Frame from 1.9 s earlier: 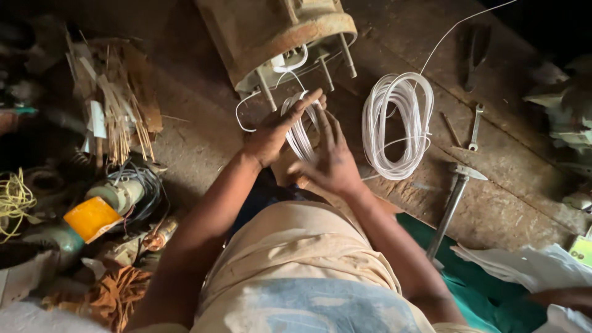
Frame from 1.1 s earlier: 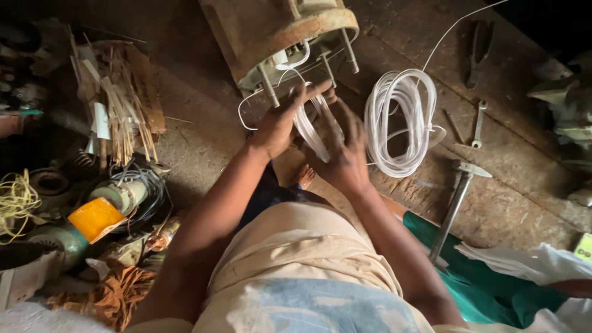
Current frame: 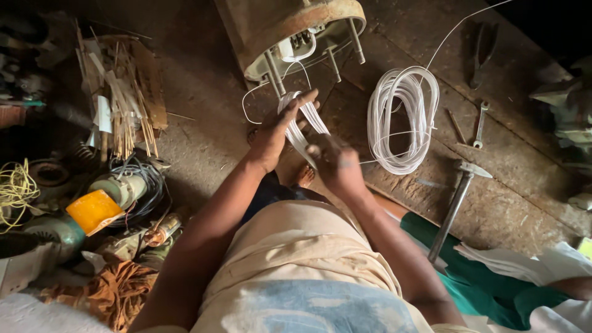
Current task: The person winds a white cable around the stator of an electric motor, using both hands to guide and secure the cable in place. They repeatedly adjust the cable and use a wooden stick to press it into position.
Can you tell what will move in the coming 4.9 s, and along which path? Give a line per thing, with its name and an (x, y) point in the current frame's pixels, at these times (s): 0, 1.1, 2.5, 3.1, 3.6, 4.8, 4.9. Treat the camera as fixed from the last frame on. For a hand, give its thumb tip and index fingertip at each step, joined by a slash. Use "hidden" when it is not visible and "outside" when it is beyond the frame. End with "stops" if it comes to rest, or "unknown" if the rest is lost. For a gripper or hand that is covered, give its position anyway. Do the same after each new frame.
small white wire coil: (304, 129) (317, 134) (315, 120) (317, 123) (321, 112) (316, 106) (315, 106)
left hand: (290, 102)/(311, 94) (297, 100)/(315, 110) (309, 92)/(328, 81) (301, 71)/(324, 75) (305, 56)/(333, 64) (300, 68)/(316, 62) (300, 69)/(314, 63)
right hand: (313, 146)/(317, 137) (323, 98)/(325, 92) (323, 95)/(328, 104) (320, 115)/(328, 88) (323, 102)/(330, 76) (322, 99)/(322, 68) (321, 101)/(321, 71)

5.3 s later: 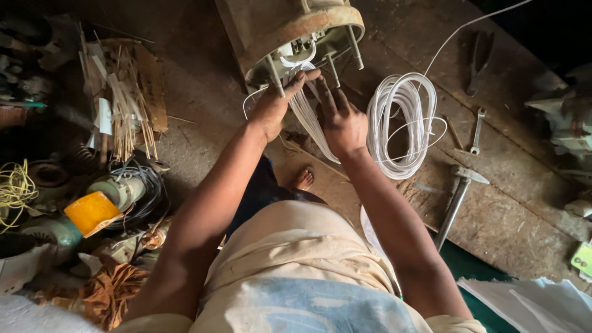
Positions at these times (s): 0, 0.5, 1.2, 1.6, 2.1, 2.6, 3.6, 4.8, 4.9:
small white wire coil: (314, 113) (314, 109) (318, 98) (319, 84) (319, 74) (317, 76) (319, 74) (317, 68) (318, 66)
left hand: (302, 76)/(313, 69) (302, 81)/(313, 75) (292, 91)/(280, 72) (301, 104)/(316, 72) (308, 93)/(313, 66) (302, 93)/(293, 66) (304, 88)/(298, 62) (306, 87)/(298, 64) (316, 81)/(305, 66)
right hand: (320, 107)/(320, 78) (325, 106)/(322, 77) (326, 92)/(326, 63) (330, 72)/(325, 48) (327, 66)/(324, 41) (322, 64)/(324, 37) (336, 73)/(326, 37) (337, 71)/(325, 44) (339, 75)/(327, 44)

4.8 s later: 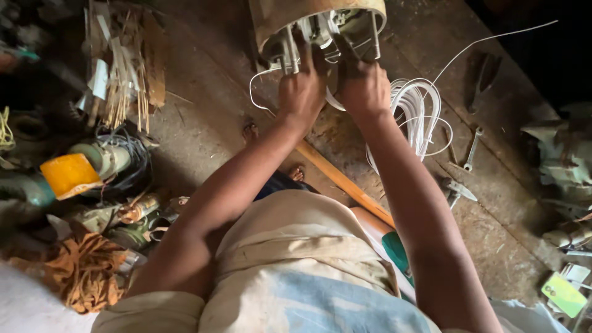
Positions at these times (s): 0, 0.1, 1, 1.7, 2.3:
left hand: (311, 77)/(306, 53) (322, 72)/(313, 55) (314, 77)/(306, 50) (315, 77)/(309, 60) (317, 82)/(308, 59)

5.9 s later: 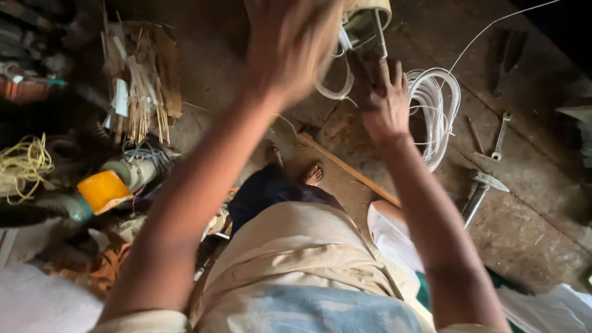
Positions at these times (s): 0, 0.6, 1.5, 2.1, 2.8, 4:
small white wire coil: (337, 63) (332, 56) (334, 37) (329, 37) (334, 47) (333, 39)
right hand: (361, 92)/(354, 64) (352, 54)/(343, 24) (363, 87)/(346, 61) (353, 78)/(340, 53) (356, 83)/(351, 56) (359, 64)/(353, 41)

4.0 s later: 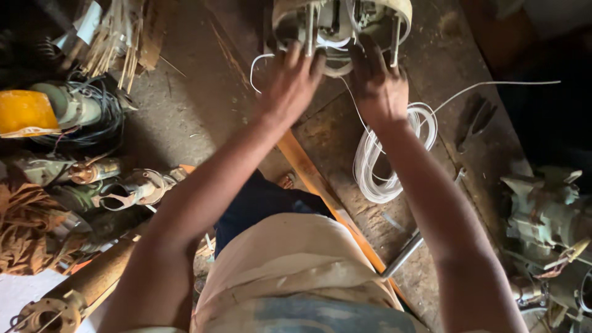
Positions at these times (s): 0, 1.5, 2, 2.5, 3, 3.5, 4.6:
small white wire coil: (335, 41) (338, 44) (336, 36) (334, 35) (340, 29) (335, 33) (336, 49)
left hand: (315, 71)/(321, 56) (328, 79)/(338, 64) (323, 74)/(331, 62) (322, 61)/(324, 48) (324, 77)/(326, 49) (319, 66)/(329, 52) (329, 79)/(333, 67)
right hand: (352, 73)/(353, 48) (367, 72)/(352, 55) (355, 72)/(348, 52) (350, 58)/(347, 39) (330, 66)/(333, 45) (330, 72)/(335, 56) (345, 81)/(352, 38)

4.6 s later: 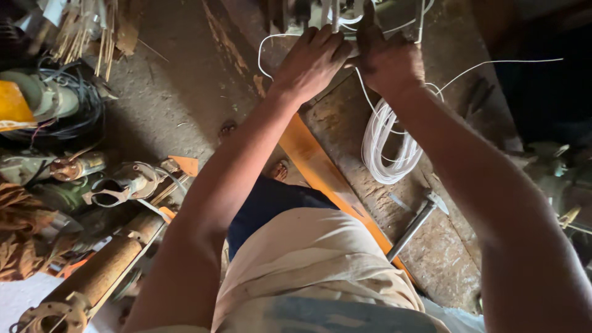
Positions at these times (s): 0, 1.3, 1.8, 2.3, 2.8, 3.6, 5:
small white wire coil: (348, 28) (348, 26) (348, 24) (348, 17) (351, 8) (346, 9) (346, 9)
cylindrical metal motor stator: (352, 8) (352, 8) (352, 8) (352, 8) (352, 8) (352, 8) outside
left hand: (341, 59)/(344, 46) (333, 55)/(349, 42) (333, 48)/(331, 47) (330, 43)/(333, 38) (333, 44)/(336, 21) (286, 11)/outside (284, 68)/(303, 46)
right hand: (354, 62)/(362, 16) (357, 57)/(366, 19) (351, 50)/(364, 22) (359, 45)/(360, 26) (342, 40)/(347, 18) (339, 80)/(365, 56) unknown

